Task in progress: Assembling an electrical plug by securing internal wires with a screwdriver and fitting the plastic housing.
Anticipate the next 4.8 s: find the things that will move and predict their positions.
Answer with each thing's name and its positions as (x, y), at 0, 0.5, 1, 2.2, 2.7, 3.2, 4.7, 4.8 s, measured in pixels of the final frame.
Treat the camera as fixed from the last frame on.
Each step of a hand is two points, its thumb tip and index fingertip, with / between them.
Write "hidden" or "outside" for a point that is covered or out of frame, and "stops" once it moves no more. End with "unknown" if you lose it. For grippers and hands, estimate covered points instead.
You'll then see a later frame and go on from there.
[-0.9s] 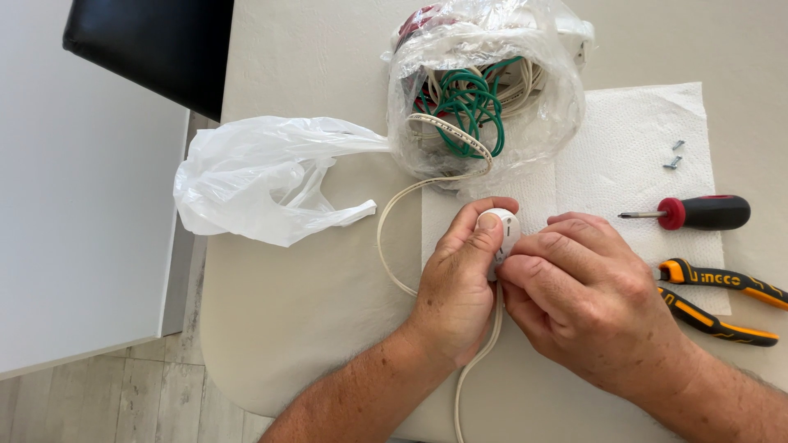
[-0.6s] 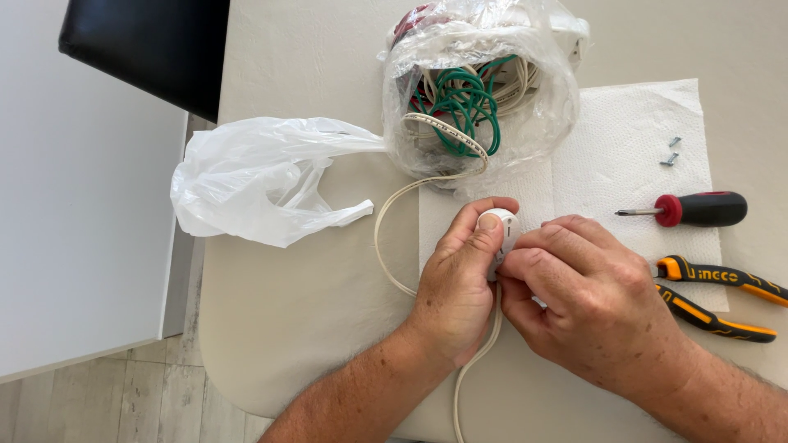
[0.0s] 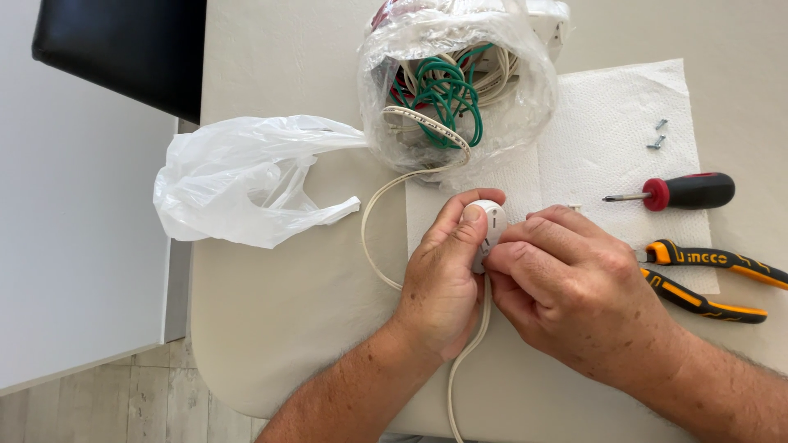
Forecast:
clear-handled tester screwdriver: hidden hidden hidden (637, 331) (642, 321) (574, 294) (562, 301) (560, 299)
left hand: (480, 208)/(501, 200) (479, 205)/(502, 196) (474, 207)/(500, 202) (464, 200)/(489, 199) (469, 205)/(497, 201) (473, 207)/(501, 202) stops
right hand: (496, 251)/(495, 265) (494, 251)/(498, 265) (502, 251)/(494, 264) (690, 219)/(704, 150) (665, 338)/(679, 316) (626, 305)/(588, 291) (617, 328)/(579, 310) (627, 319)/(575, 304)

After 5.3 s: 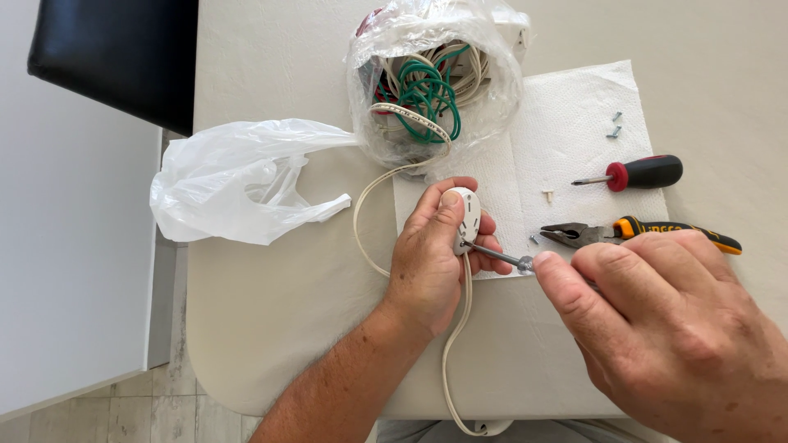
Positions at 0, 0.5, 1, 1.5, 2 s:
right hand: (568, 277)/(543, 261) (549, 278)/(549, 255) (549, 275)/(557, 255) stops

